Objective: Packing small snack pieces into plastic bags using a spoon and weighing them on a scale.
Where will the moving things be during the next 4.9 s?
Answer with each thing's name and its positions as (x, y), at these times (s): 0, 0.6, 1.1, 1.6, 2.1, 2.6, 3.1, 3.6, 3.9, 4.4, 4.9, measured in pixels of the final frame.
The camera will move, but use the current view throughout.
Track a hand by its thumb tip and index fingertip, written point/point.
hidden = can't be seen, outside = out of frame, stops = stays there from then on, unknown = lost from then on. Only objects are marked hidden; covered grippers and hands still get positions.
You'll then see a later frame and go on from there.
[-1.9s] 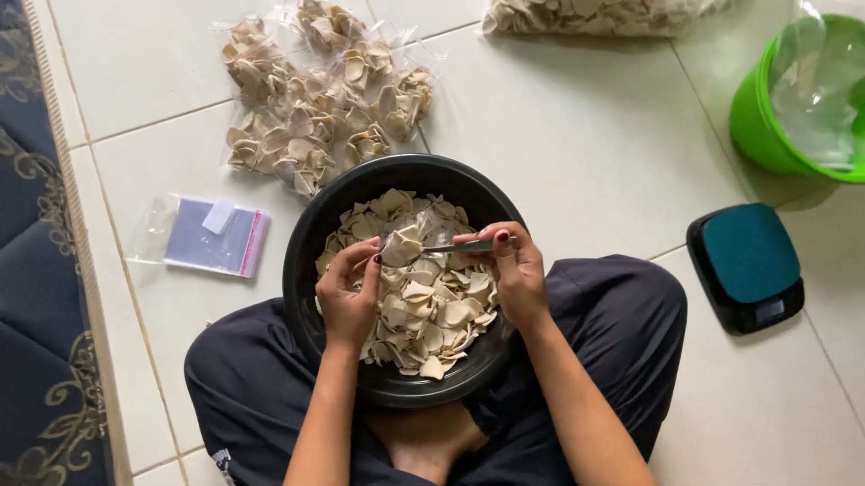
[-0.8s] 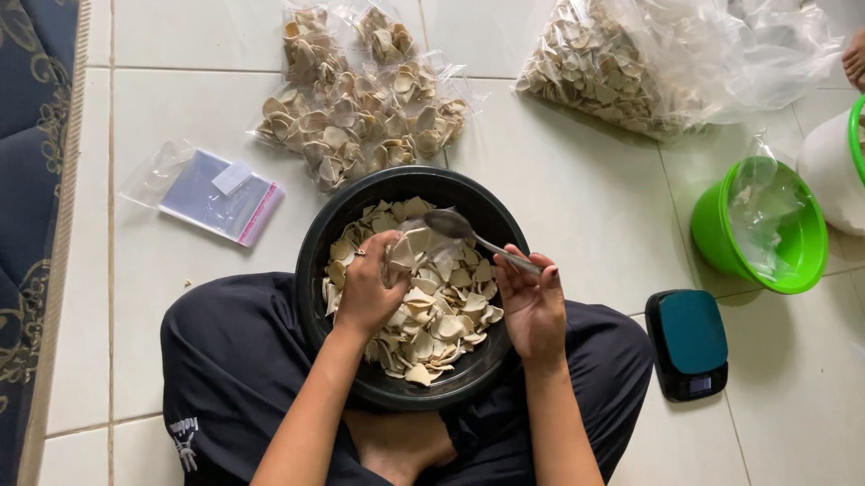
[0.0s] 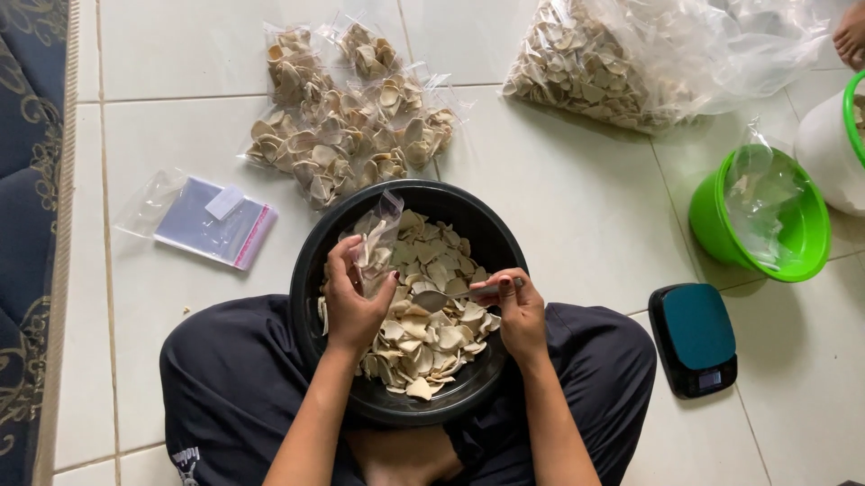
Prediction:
metal spoon: (464, 294) (452, 304) (451, 300) (486, 293) (505, 272) (509, 257) (482, 313) (464, 318) (469, 314) (475, 306) (492, 279)
small clear plastic bag of snack pieces: (376, 240) (378, 244) (371, 251) (386, 256) (422, 282) (425, 277) (424, 278) (429, 292) (426, 286) (419, 273) (399, 258)
left hand: (395, 277)/(359, 239) (393, 274)/(361, 240) (398, 272)/(362, 240) (407, 279)/(372, 241) (420, 302)/(409, 258) (418, 302)/(407, 255) (428, 301)/(411, 256) (409, 282)/(417, 259) (401, 294)/(415, 249) (411, 295)/(402, 248) (402, 282)/(378, 242)
right hand: (507, 277)/(490, 284) (482, 279)/(466, 290) (494, 275)/(478, 286) (549, 272)/(528, 281) (592, 280)/(564, 278) (596, 281)/(566, 271) (520, 274)/(505, 289) (458, 300)/(468, 293) (461, 295)/(467, 286) (514, 270)/(486, 262) (537, 269)/(512, 273)

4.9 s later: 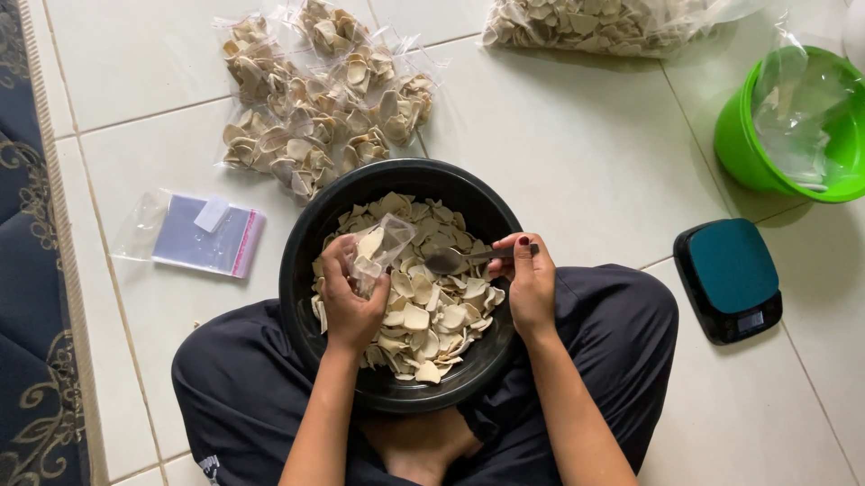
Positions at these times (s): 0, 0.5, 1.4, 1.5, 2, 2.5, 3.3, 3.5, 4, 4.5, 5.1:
metal spoon: (480, 255) (465, 275) (435, 305) (434, 305) (506, 273) (487, 261) (492, 248) (475, 262) (435, 286) (430, 284) (430, 293)
small clear plastic bag of snack pieces: (377, 251) (375, 249) (370, 249) (370, 248) (390, 263) (403, 269) (369, 253) (354, 248) stops
left hand: (385, 275)/(352, 238) (385, 275)/(350, 237) (383, 277)/(346, 237) (384, 278)/(346, 238) (393, 286)/(370, 241) (406, 297)/(396, 251) (388, 271)/(351, 240) (375, 267)/(337, 239) stops
right hand: (525, 236)/(501, 245) (502, 244)/(483, 259) (460, 262)/(448, 279) (461, 262)/(448, 278) (579, 235)/(557, 250) (564, 246)/(536, 258) (572, 236)/(548, 241) (521, 239)/(500, 247) (465, 256)/(451, 270) stops

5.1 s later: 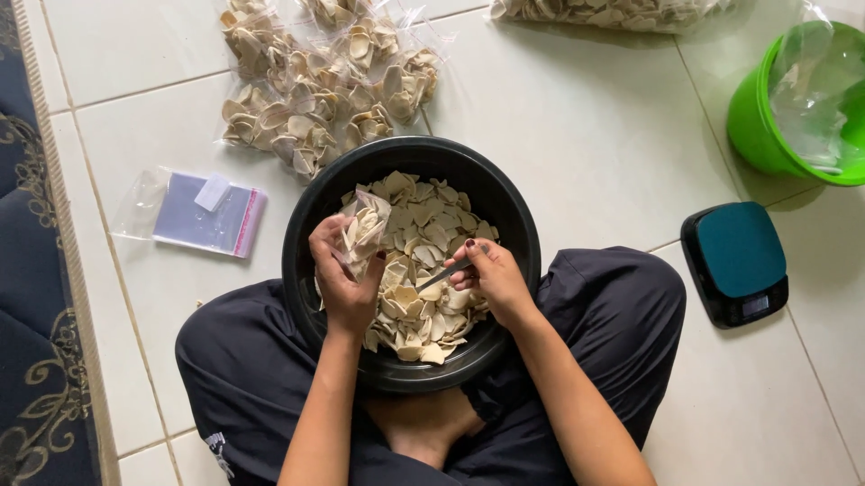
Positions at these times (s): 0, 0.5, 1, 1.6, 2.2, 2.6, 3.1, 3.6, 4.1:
metal spoon: (438, 277) (451, 267) (523, 244) (488, 241) (513, 216) (512, 227) (504, 233) (473, 242) (466, 256)
small clear plastic bag of snack pieces: (362, 231) (363, 238) (400, 244) (417, 255) (412, 248) (370, 225) (362, 228) (370, 233) (388, 245)
left hand: (385, 251)/(343, 220) (398, 253)/(330, 218) (403, 256)/(377, 218) (413, 274)/(406, 230) (420, 262)/(396, 221) (398, 244)/(367, 209) (389, 245)/(365, 218) (393, 248)/(386, 216) (408, 263)/(405, 225)
right hand: (471, 240)/(458, 256) (497, 229)/(480, 244) (602, 216)/(578, 228) (558, 223)/(532, 232) (600, 220)/(572, 223) (584, 217)/(559, 223) (572, 217)/(548, 226) (501, 228)/(493, 231) (451, 253)/(446, 253)

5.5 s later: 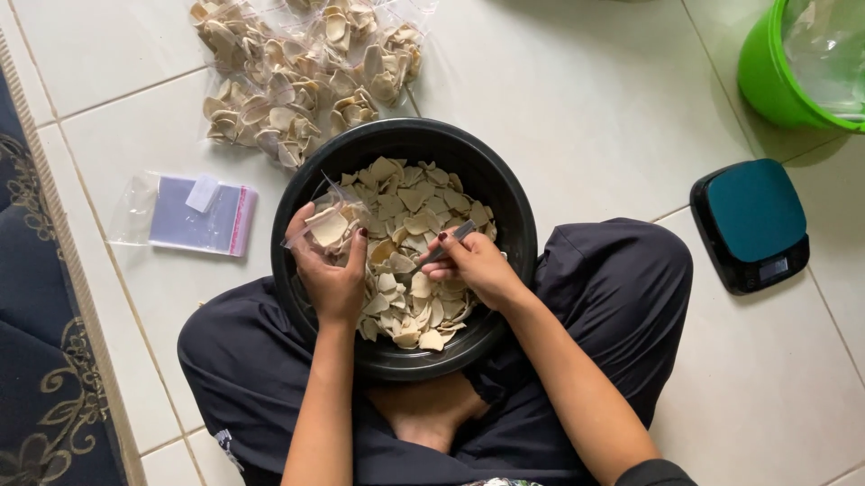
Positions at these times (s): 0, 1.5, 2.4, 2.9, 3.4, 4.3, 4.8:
metal spoon: (432, 254) (477, 189) (452, 279) (438, 299) stops
small clear plastic bag of snack pieces: (333, 224) (394, 227) (332, 231) (355, 246) (441, 253) (447, 258) (484, 237)
left hand: (367, 232)/(312, 210) (393, 245)/(365, 201) (360, 251)/(310, 219) (341, 305)/(329, 234) (424, 314)/(389, 249) (449, 297)/(428, 264) (459, 311)/(432, 253)
right hand: (444, 234)/(432, 249) (526, 173)/(497, 181) (494, 297)/(488, 287) (451, 336)/(449, 296) (441, 305)/(451, 256) (468, 298)/(475, 279) (527, 270)/(532, 260)

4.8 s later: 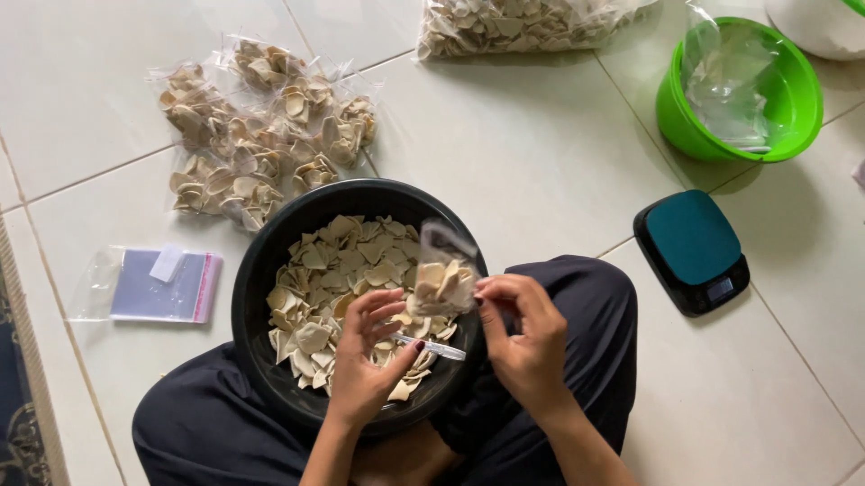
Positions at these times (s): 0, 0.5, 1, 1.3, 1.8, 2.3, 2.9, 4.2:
small clear plastic bag of snack pieces: (443, 277) (712, 215) (727, 241) (715, 252) (713, 250) stops
left hand: (423, 347)/(394, 294) (338, 370)/(329, 345) (336, 363)/(336, 345) stops
right hand: (477, 304)/(479, 294) (751, 235)/(761, 229) (775, 252)/(766, 239) (757, 249)/(748, 240) (754, 251)/(754, 240) (723, 353)/(717, 359) (712, 295)/(736, 295) (629, 298)/(632, 300)

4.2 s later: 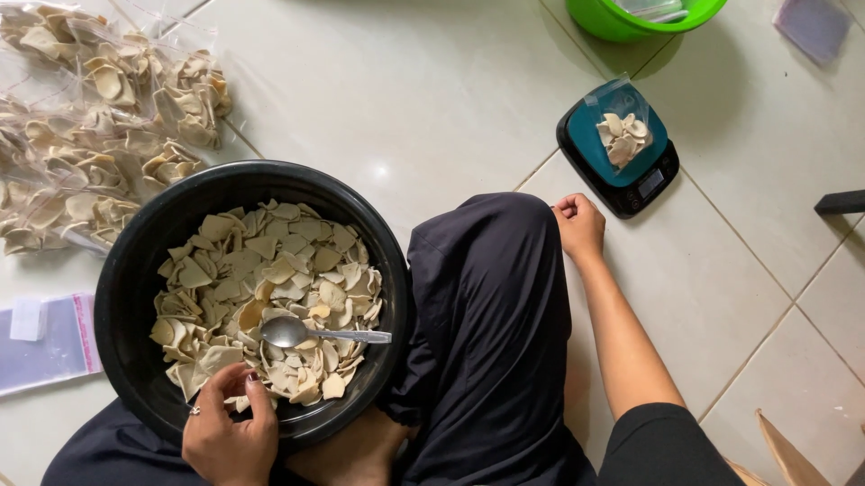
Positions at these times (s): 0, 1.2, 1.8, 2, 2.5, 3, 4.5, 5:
small clear plastic bag of snack pieces: (622, 132) (473, 121) (203, 392) (143, 379) (90, 277) (122, 244) (117, 231) (117, 231)
left hand: (246, 383)/(235, 370) (249, 385)/(236, 368) (267, 394)/(181, 370) (197, 384)/(99, 382) (124, 284)/(74, 277) (137, 265)/(103, 244) (81, 355)/(58, 353) (100, 356)/(75, 359)
right hand: (556, 212)/(559, 214) (513, 127)/(522, 118) (242, 421)/(230, 408) (301, 282)/(293, 258) (367, 220)/(377, 208) (362, 222)/(374, 217) stops

